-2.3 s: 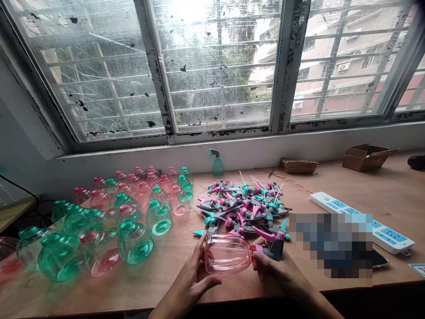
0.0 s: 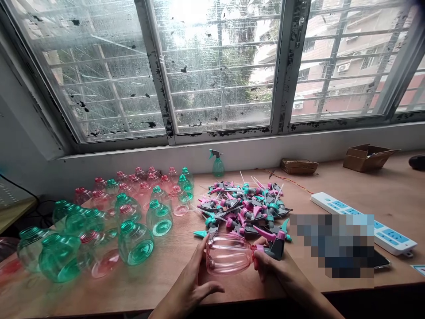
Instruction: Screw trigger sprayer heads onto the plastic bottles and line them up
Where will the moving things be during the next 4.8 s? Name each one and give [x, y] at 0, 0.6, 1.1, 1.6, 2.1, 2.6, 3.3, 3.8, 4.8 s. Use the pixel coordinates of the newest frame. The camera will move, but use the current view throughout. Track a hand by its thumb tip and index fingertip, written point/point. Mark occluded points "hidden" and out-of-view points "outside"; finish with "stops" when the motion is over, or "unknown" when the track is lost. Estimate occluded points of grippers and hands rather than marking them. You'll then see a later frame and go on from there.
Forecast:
left hand: [223, 285]/[209, 233] [222, 277]/[209, 231] [221, 276]/[212, 234] [220, 276]/[208, 232] [223, 283]/[214, 235] [224, 283]/[210, 231] [206, 262]/[210, 234] [222, 281]/[208, 232] [219, 277]/[207, 232]

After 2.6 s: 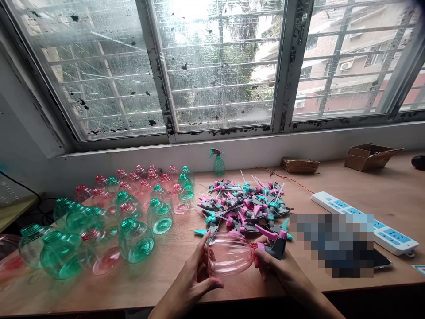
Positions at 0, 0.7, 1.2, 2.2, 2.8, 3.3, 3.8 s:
left hand: [223, 282]/[209, 230] [206, 260]/[210, 232] [221, 279]/[207, 230] [219, 275]/[207, 231] [219, 278]/[208, 230] [221, 279]/[208, 231] [218, 282]/[206, 230]

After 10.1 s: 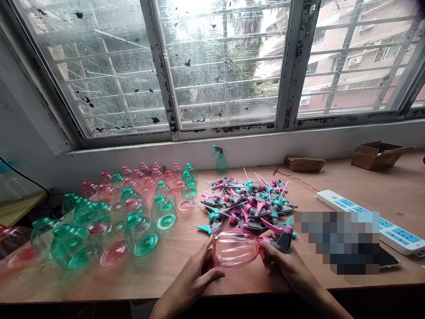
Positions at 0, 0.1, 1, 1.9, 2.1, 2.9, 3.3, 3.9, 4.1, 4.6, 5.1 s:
left hand: [226, 270]/[222, 233] [224, 268]/[222, 234] [214, 254]/[212, 226] [215, 255]/[216, 230] [216, 254]/[216, 230] [212, 251]/[219, 241] [222, 262]/[218, 236] [220, 264]/[218, 242] [223, 267]/[219, 247] [222, 265]/[220, 245] [215, 258]/[215, 269]
right hand: [261, 240]/[263, 247] [261, 241]/[263, 247] [255, 251]/[257, 250] [255, 250]/[255, 244] [256, 248]/[256, 245] [257, 247]/[257, 246] [259, 246]/[259, 248] [264, 235]/[272, 261] [264, 235]/[270, 259] [265, 233]/[270, 250] [262, 238]/[262, 243]

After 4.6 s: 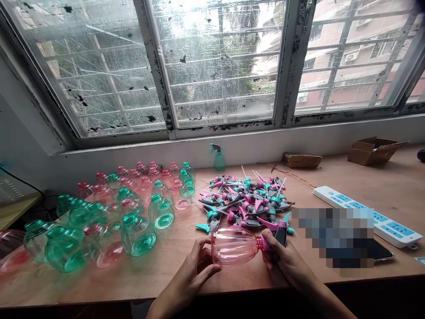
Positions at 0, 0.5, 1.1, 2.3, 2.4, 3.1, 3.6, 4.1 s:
pink translucent plastic bottle: [235, 246] [233, 249] [227, 253] [233, 246] [231, 247] [232, 248] [230, 256] [228, 251]
pink and grey trigger sprayer head: [278, 237] [278, 237] [274, 251] [277, 240] [273, 243] [274, 241] [274, 245] [271, 243]
left hand: [220, 264]/[217, 243] [213, 256]/[213, 268] [204, 243]/[206, 283] [220, 267]/[217, 259] [218, 268]/[218, 253] [222, 276]/[220, 252] [218, 282]/[210, 250] [223, 278]/[211, 226]
right hand: [263, 231]/[268, 248] [260, 236]/[259, 241] [256, 255]/[252, 242] [260, 236]/[259, 245] [257, 243]/[256, 242] [260, 239]/[258, 247] [258, 245]/[252, 245] [256, 246]/[254, 244]

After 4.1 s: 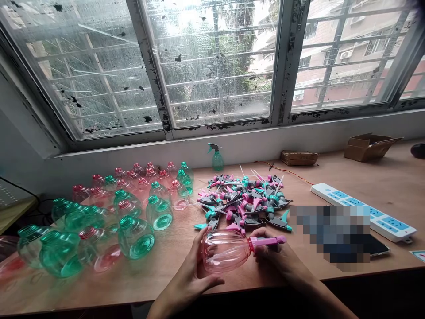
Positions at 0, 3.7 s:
pink translucent plastic bottle: [226, 252] [228, 164]
pink and grey trigger sprayer head: [269, 242] [226, 150]
left hand: [222, 279]/[209, 226] [156, 234]/[139, 221]
right hand: [255, 245]/[253, 243] [251, 269]/[241, 269]

